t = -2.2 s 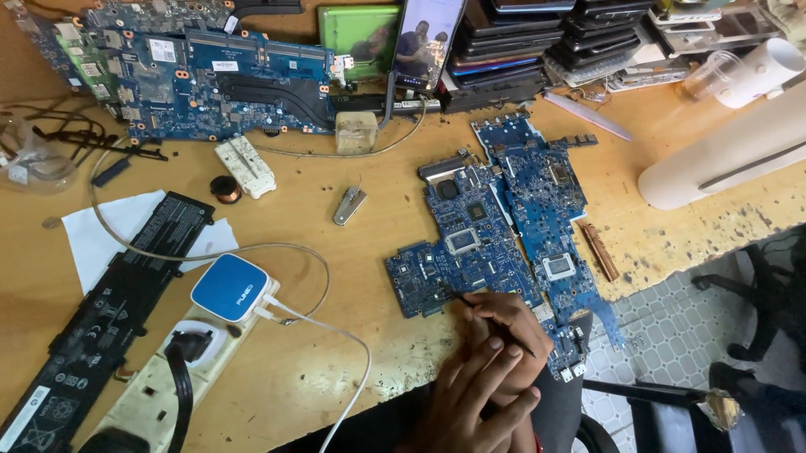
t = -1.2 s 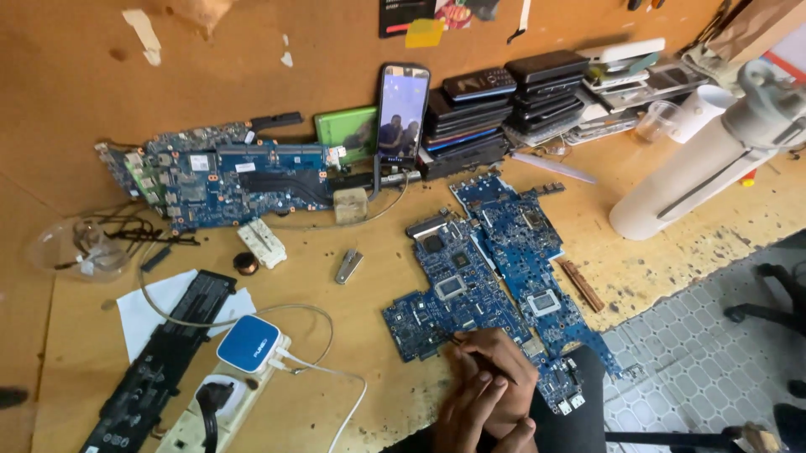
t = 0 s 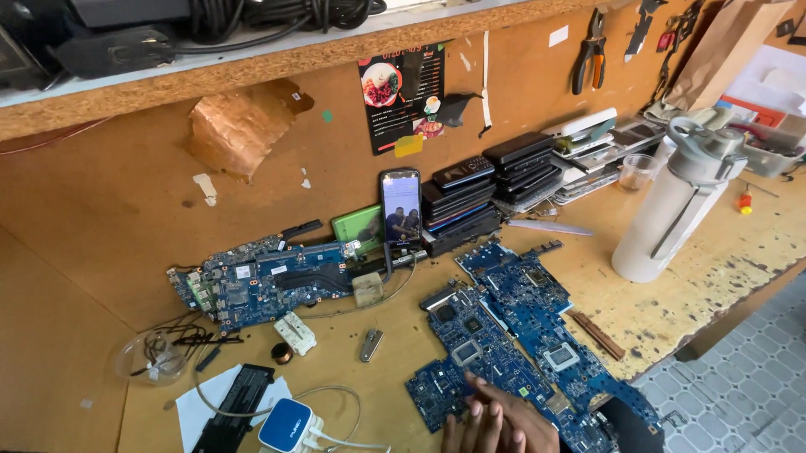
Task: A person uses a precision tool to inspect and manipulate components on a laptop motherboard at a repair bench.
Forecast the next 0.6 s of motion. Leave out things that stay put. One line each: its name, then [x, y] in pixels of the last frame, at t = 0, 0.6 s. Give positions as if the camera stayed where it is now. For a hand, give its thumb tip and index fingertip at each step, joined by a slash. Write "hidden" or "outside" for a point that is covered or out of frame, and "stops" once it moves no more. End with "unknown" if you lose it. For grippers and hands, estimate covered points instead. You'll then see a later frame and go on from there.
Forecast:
left hand: [526, 441]/[514, 425] outside/[503, 428]
right hand: [500, 416]/[472, 386] [479, 420]/[472, 405]

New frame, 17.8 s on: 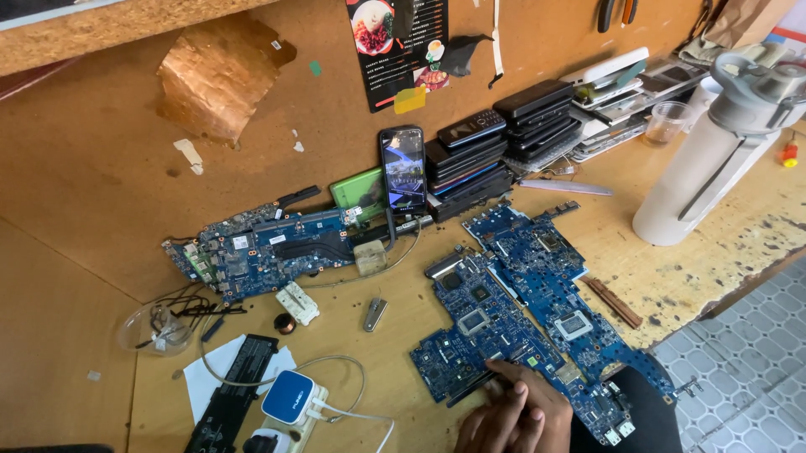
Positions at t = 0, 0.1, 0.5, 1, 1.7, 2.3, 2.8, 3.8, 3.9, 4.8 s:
black precision tweezers: [474, 388] [474, 388] [472, 386] hidden hidden [514, 379] [500, 374] [497, 382] stops
right hand: [499, 380]/[487, 368] [496, 380]/[487, 367] [498, 378]/[485, 365] [521, 376]/[493, 365] [521, 378]/[513, 355] [508, 383]/[510, 371] [506, 387]/[504, 378] [490, 382]/[480, 366] stops

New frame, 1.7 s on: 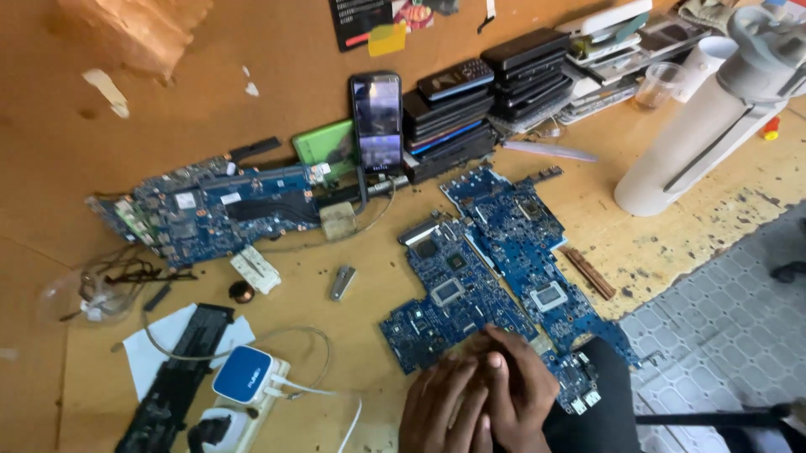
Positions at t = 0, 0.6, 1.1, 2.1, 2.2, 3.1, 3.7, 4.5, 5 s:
black precision tweezers: hidden [485, 345] [471, 339] [469, 349] [470, 353] [469, 353] [473, 342] [463, 329] [469, 334]
left hand: [481, 407]/[487, 356] [464, 390]/[473, 356] [463, 378]/[473, 358] [463, 403]/[467, 415] [466, 407]/[468, 414] [476, 412]/[474, 413] [475, 394]/[472, 410] [463, 346]/[468, 388] [474, 369]/[473, 397]
right hand: [495, 347]/[488, 322] [479, 349]/[482, 337] [477, 353]/[475, 343] [462, 351]/[452, 332] [462, 349]/[452, 333] [464, 350]/[452, 335] [468, 343]/[458, 329] [464, 333]/[454, 327] [462, 333]/[452, 329]

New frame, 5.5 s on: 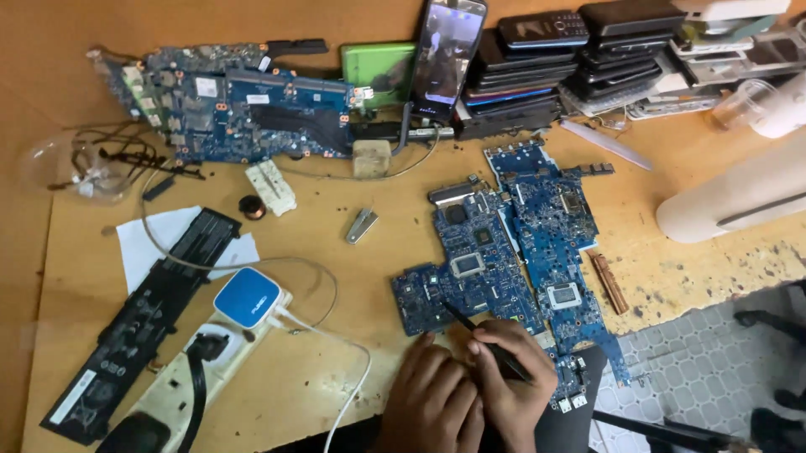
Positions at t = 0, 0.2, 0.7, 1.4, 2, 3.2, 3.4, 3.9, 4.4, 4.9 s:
black precision tweezers: [485, 340] [480, 332] [449, 317] [450, 312] [468, 314] [482, 298] [484, 298] [483, 300] [473, 305] [479, 312]
left hand: [482, 388]/[483, 376] [469, 392]/[480, 352] [458, 382]/[465, 370] [456, 380]/[460, 372] [462, 378]/[462, 376] [462, 374]/[452, 390] [461, 374]/[452, 389] [468, 384]/[457, 400] [476, 406]/[466, 403] [481, 411]/[468, 414]
right hand: [473, 337]/[476, 336] [459, 318]/[462, 318] [446, 315]/[435, 304] [446, 309]/[440, 300] [452, 307]/[446, 303] [476, 292]/[473, 295] [477, 293]/[475, 294] [472, 298]/[471, 295] [465, 305]/[463, 302] [470, 308]/[466, 305]

